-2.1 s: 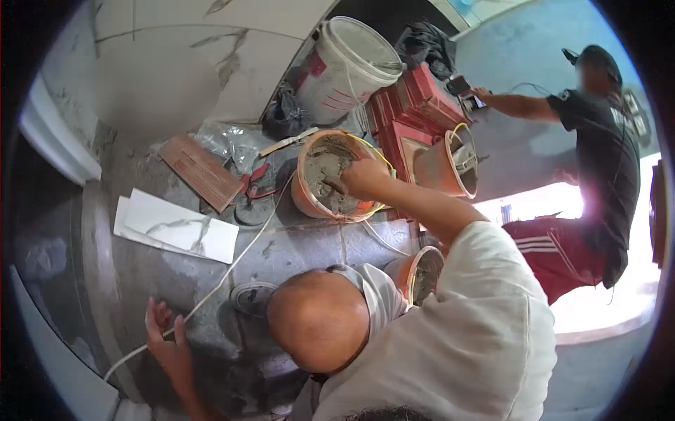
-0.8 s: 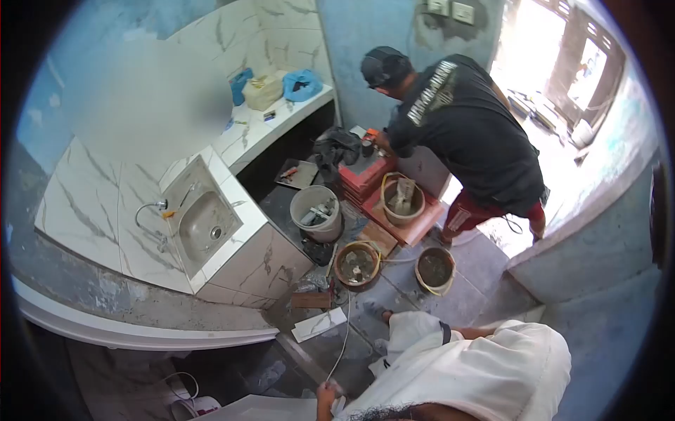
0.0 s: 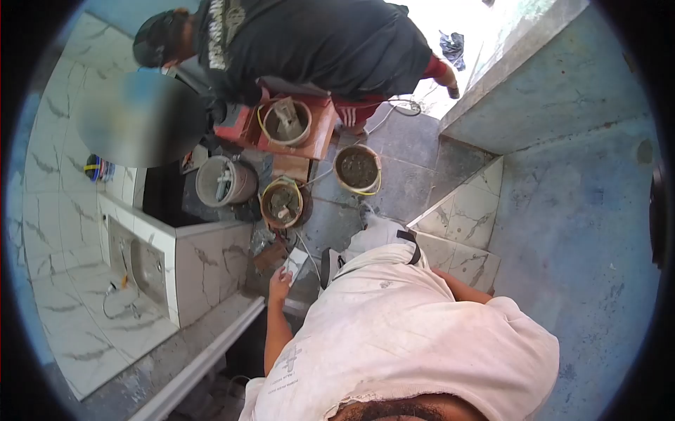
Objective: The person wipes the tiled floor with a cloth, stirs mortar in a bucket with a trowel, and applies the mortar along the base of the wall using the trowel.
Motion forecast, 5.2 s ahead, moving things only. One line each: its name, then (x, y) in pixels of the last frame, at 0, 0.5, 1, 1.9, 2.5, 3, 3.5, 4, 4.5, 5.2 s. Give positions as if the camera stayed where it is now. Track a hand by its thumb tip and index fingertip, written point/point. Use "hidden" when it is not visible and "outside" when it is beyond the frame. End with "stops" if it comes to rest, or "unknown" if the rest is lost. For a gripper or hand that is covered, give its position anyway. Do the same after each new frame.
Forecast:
left hand: (291, 275)/(285, 270) (306, 274)/(302, 266) (326, 240)/(328, 232) (397, 142)/(387, 149) (394, 55)/(388, 62) (409, 32)/(404, 38) outside outside outside outside
right hand: (415, 276)/(415, 276) (422, 269)/(418, 266) (444, 241)/(448, 245) (473, 46)/(475, 52) (486, 40)/(489, 46) (484, 53)/(488, 58) (477, 8)/(480, 12) (464, 4)/(467, 8) (478, 3)/(479, 5) outside

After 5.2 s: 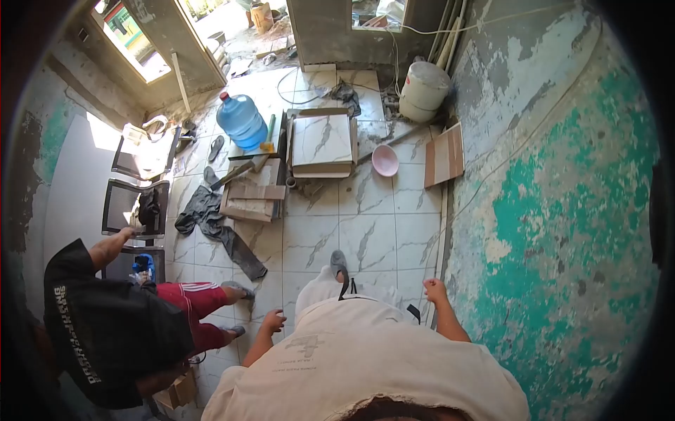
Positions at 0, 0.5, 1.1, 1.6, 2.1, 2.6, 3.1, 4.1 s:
dirty white cloth: hidden (269, 60) (269, 60) (269, 60) (269, 60) (269, 60) (257, 46) (199, 41)
left hand: (288, 317)/(285, 315) (304, 159)/(300, 159) (313, 112)/(312, 123) (288, 56)/(295, 66) (229, 23)/(224, 26) (196, 38)/(196, 32) (195, 40)/(197, 34) (206, 46)/(202, 51)
right hand: (424, 280)/(426, 281) (425, 209)/(426, 214) (426, 78)/(428, 84) (331, 16)/(335, 20) (272, 25)/(274, 26) (262, 52)/(264, 54) (259, 38)/(259, 37) (187, 15)/(187, 15)

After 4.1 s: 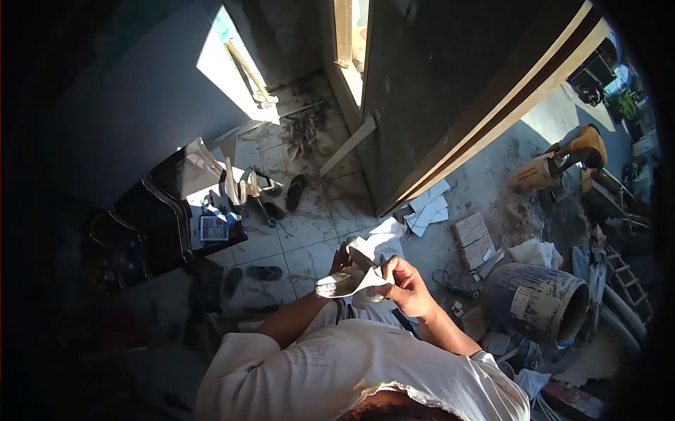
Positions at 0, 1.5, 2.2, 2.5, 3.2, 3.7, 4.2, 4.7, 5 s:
dirty white cloth: (356, 272) (225, 208) (253, 214) (266, 217) (343, 314) (372, 396) outside outside outside
clean wooden-handled trowel: hidden (270, 120) (282, 138) (270, 140) (270, 227) (279, 331) outside outside outside
left hand: (362, 273)/(358, 253) (205, 205)/(211, 202) (263, 213)/(270, 217) (264, 211)/(271, 214) (324, 323)/(320, 320) (378, 419)/outside outside outside outside
right hand: (379, 292)/(389, 281) (290, 158)/(288, 153) (291, 145)/(293, 145) (284, 151)/(286, 150) (284, 182)/(283, 181) (281, 314)/(277, 308) outside outside outside

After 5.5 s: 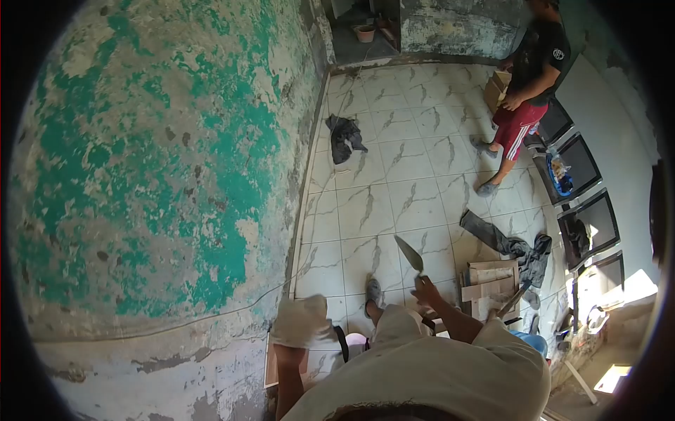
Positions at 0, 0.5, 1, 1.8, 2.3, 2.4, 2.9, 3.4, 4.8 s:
dirty white cloth: (302, 322) (330, 73) (353, 25) outside outside outside outside outside (338, 9)
clean wooden-handled trowel: (413, 261) (342, 90) (389, 46) (365, 7) (363, 4) (361, 1) outside outside (355, 6)
left hand: (281, 326)/(290, 314) (331, 133)/(338, 135) (364, 66)/(364, 64) (359, 14)/(359, 15) (354, 7)/(352, 6) (351, 6)/(348, 4) outside outside (340, 24)/(335, 23)
right hand: (411, 292)/(417, 280) (332, 117)/(333, 116) (372, 57)/(375, 58) (361, 11)/(362, 12) (357, 7)/(359, 9) (357, 4)/(359, 5) outside outside (351, 3)/(352, 5)

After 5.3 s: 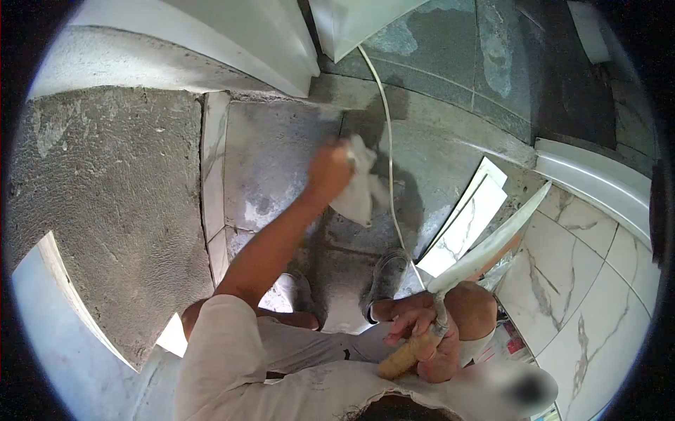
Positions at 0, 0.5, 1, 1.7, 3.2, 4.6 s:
dirty white cloth: (359, 181) (311, 196) (333, 271) (342, 281) stops
clean wooden-handled trowel: (469, 263) (466, 274) (463, 266) (509, 395) (471, 288) (471, 288)
orange bucket of dark mix with yellow handle: (326, 388) (326, 388) (326, 388) (326, 388) (324, 383) (351, 397)
left hand: (354, 164)/(347, 155) (302, 174)/(303, 154) (331, 273)/(350, 263) (385, 252)/(408, 214) (256, 121)/(274, 76) (326, 105)/(330, 61)
right hand: (422, 353)/(415, 328) (425, 363)/(417, 339) (415, 361)/(412, 336) outside/(498, 412) (298, 385)/(294, 386) (427, 369)/(426, 367)

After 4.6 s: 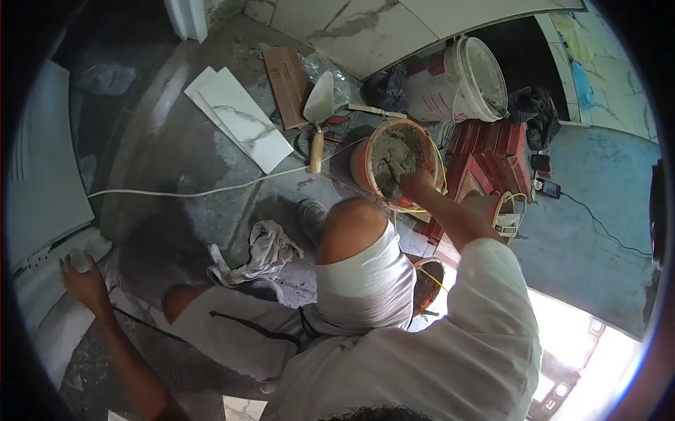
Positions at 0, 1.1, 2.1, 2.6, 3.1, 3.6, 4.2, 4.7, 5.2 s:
mortar-covered wooden-handled trowel: (397, 175) hidden (408, 181) (415, 170) (404, 179) (396, 167) (389, 172) (385, 198) (389, 187)
orange mortar bucket with yellow handle: (395, 163) (389, 169) (390, 175) stops
left hand: (79, 255)/(63, 251) (364, 179)/(356, 179) (357, 189)/(354, 175) stops
right hand: (409, 188)/(410, 187) (400, 202)/(397, 192) (420, 193)/(432, 191) (426, 180)/(436, 182) (411, 195)/(419, 194) (417, 182)/(421, 178) (412, 192)/(410, 184) (390, 204)/(394, 205) (390, 187)/(388, 197)

